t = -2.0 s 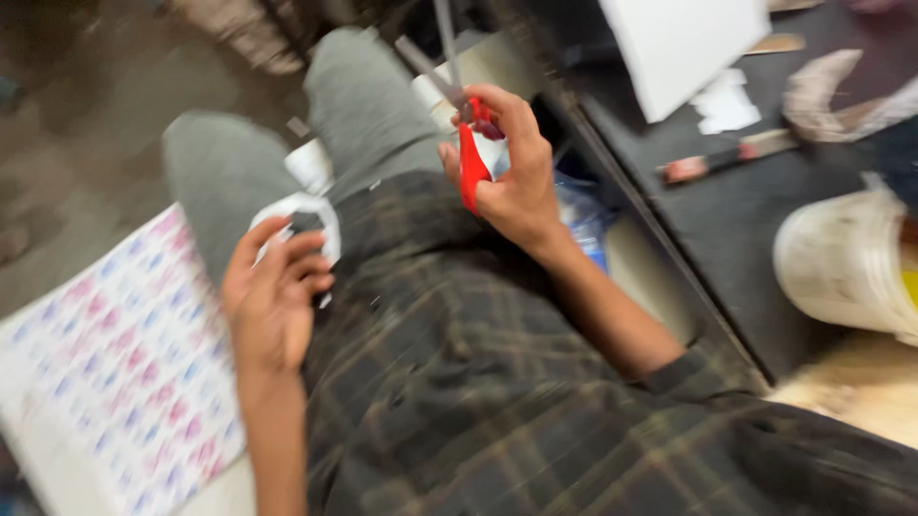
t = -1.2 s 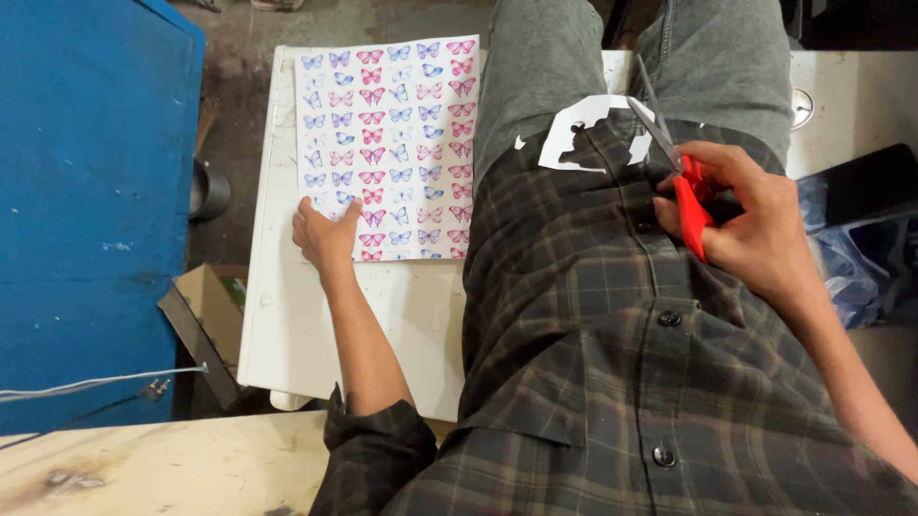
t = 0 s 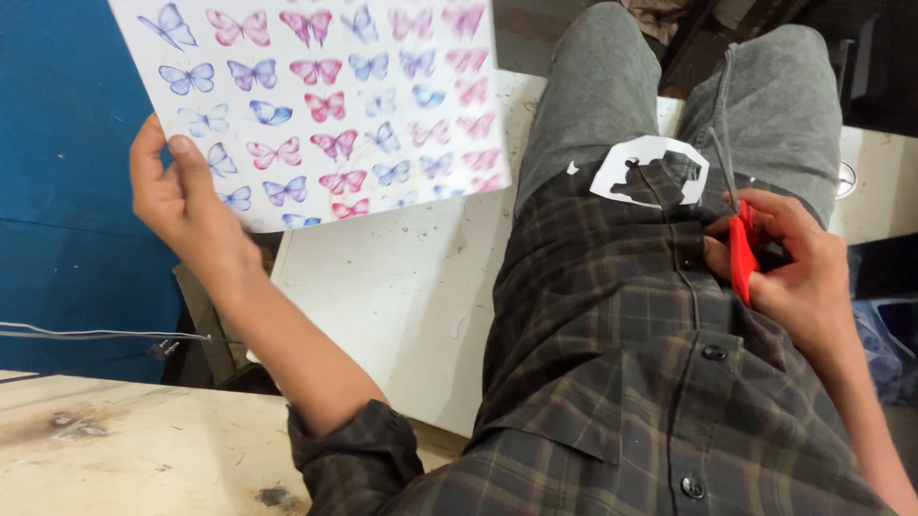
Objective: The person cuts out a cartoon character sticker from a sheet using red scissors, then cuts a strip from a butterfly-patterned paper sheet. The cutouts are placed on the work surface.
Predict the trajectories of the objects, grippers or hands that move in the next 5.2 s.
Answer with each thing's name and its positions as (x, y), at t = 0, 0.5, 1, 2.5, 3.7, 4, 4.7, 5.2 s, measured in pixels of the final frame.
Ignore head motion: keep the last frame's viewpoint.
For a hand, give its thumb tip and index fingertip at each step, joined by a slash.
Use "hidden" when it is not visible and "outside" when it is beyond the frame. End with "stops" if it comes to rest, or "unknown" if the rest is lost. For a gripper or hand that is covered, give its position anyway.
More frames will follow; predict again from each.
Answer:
red-handled scissors: (737, 218) (729, 228) (778, 250) outside (728, 287) (713, 276) (699, 271) (700, 266)
butterfly-patterned paper sheet: (318, 79) outside outside (860, 43) outside outside outside outside
left hand: (182, 136)/(172, 113) (384, 146)/(344, 107) (409, 157)/(371, 107) (573, 81)/(584, 53) (547, 10)/outside (631, 59)/(625, 9) (615, 70)/(605, 32) (614, 72)/(607, 33)
right hand: (707, 250)/(735, 195) (698, 263)/(722, 205) (738, 248)/(776, 204) outside (700, 340)/(693, 281) (690, 330)/(683, 272) (683, 319)/(668, 273) (687, 312)/(670, 269)

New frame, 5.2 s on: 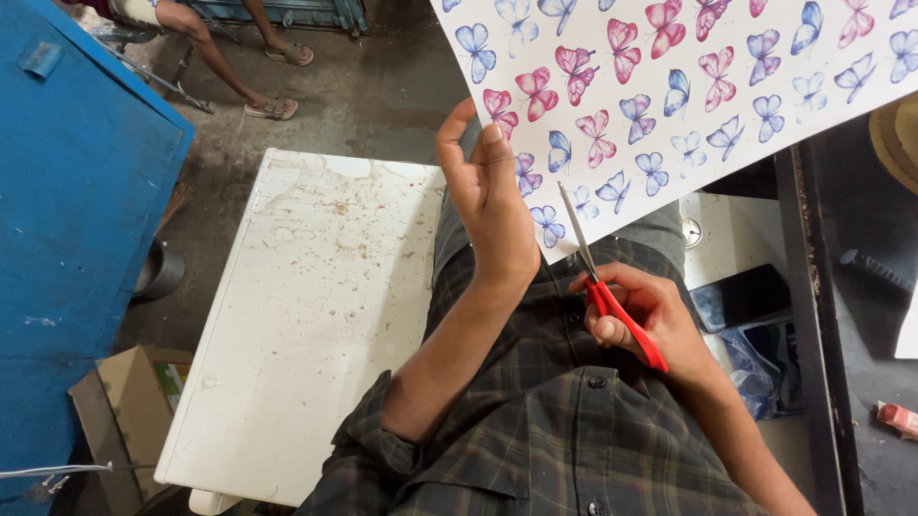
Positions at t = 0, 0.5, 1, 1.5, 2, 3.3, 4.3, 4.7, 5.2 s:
red-handled scissors: (597, 285) (592, 284) (597, 278) (608, 279) (602, 280) (607, 279) (615, 261) (509, 228) (511, 278)
butterfly-patterned paper sheet: (667, 50) (654, 47) (681, 55) (702, 71) (695, 70) (637, 104) (603, 157) (440, 70) (484, 54)
left hand: (494, 134)/(484, 105) (488, 135)/(476, 106) (509, 144)/(500, 116) (533, 157)/(527, 127) (526, 158)/(520, 130) (516, 174)/(469, 111) (525, 101)/(498, 53) (316, 22)/outside (356, 81)/(271, 15)
right hand: (591, 326)/(577, 291) (581, 326)/(575, 293) (587, 319)/(578, 286) (596, 308)/(586, 283) (590, 312)/(580, 277) (610, 312)/(580, 290) (600, 283)/(581, 273) (505, 265)/(494, 252) (510, 326)/(480, 283)

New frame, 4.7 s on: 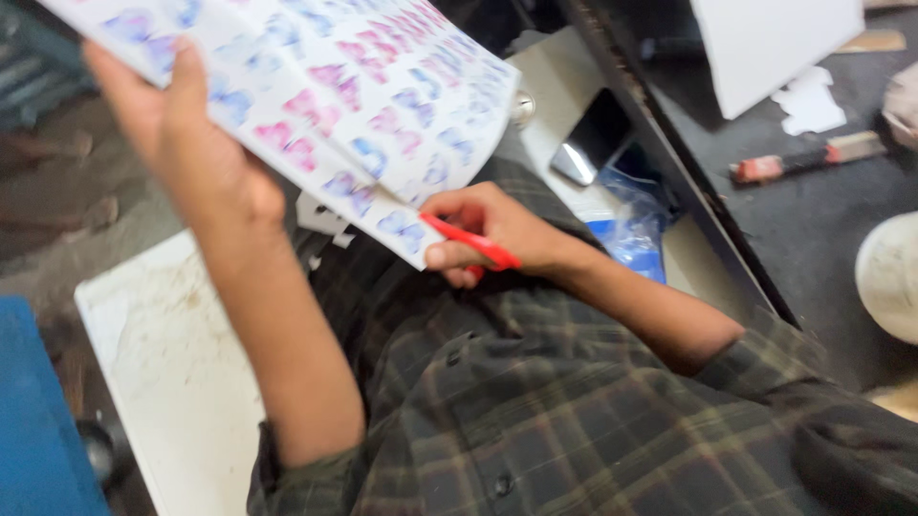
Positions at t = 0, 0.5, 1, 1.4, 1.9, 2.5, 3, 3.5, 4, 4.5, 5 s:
red-handled scissors: (433, 224) (451, 273) (582, 253) (569, 257) (566, 256) (566, 259) (563, 260) (576, 256) (572, 252) (559, 201) (583, 273)
butterfly-patterned paper sheet: (337, 79) (363, 57) (628, 60) (636, 55) (636, 60) (645, 60) (636, 57) (645, 64) (654, 66) (631, 77) (646, 82)
left hand: (190, 54)/(114, 6) (228, 107)/(130, 57) (497, 48)/outside (487, 47)/outside (488, 54)/outside (496, 70)/(473, 16) (487, 71)/(466, 14) (510, 85)/(489, 25) (521, 95)/(504, 34) (525, 109)/(503, 52) (498, 92)/(487, 52)
right hand: (433, 261)/(426, 250) (454, 320)/(424, 283) (595, 309)/(553, 268) (558, 302)/(548, 262) (558, 308)/(548, 266) (559, 301)/(552, 266) (556, 306)/(548, 269) (564, 291)/(553, 273) (564, 299)/(552, 260) (556, 296)/(550, 254) (552, 282)/(542, 261)

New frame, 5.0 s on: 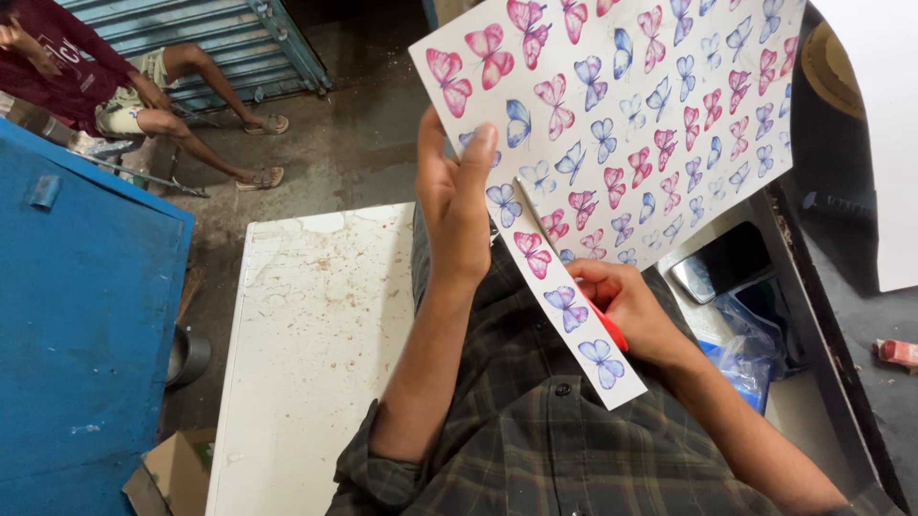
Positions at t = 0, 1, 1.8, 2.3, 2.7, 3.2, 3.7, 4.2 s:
red-handled scissors: (587, 298) (584, 273) (610, 299) (593, 286) (592, 294) (600, 294) (571, 290) (543, 266)
butterfly-patterned paper sheet: (624, 122) (647, 125) (629, 126) (638, 147) (646, 116) (625, 131) (644, 137) (644, 143)
left hand: (484, 141)/(472, 103) (504, 143)/(518, 113) (469, 98)/(481, 56) (475, 105)/(494, 87) (465, 103)/(479, 60) (466, 110)/(479, 66) (468, 116)/(481, 71) (461, 115)/(472, 69)
right hand: (556, 309)/(546, 287) (563, 301)/(555, 274) (557, 291)/(548, 265) (557, 287)/(547, 264) (555, 292)/(544, 268) (547, 295)/(537, 258) (532, 308)/(530, 262) (524, 292)/(525, 258)

